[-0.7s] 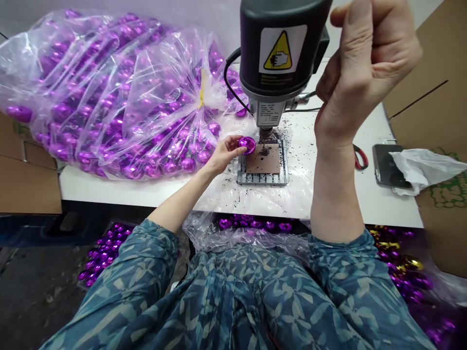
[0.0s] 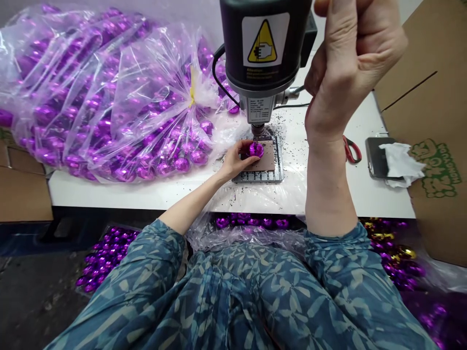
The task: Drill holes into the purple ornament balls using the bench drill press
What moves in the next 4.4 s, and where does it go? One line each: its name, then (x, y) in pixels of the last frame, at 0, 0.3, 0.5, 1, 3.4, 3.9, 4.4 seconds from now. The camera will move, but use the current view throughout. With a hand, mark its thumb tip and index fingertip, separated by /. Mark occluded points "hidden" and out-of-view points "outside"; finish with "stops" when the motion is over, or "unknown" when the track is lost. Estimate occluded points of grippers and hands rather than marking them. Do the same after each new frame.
purple ornament ball: (233, 108) (233, 108) (233, 108) (233, 108) (233, 108) (228, 109) (222, 110)
drill press feed lever: (301, 89) (301, 89) (299, 91) (296, 95) (297, 85) (301, 78) (298, 77)
left hand: (259, 158)/(253, 144) (263, 161)/(255, 145) (264, 160)/(255, 145) (263, 159)/(254, 145) (218, 127)/(220, 122) unknown
right hand: outside/(317, 14) outside/(312, 17) (344, 4)/(307, 28) (337, 55)/(313, 55) outside outside outside

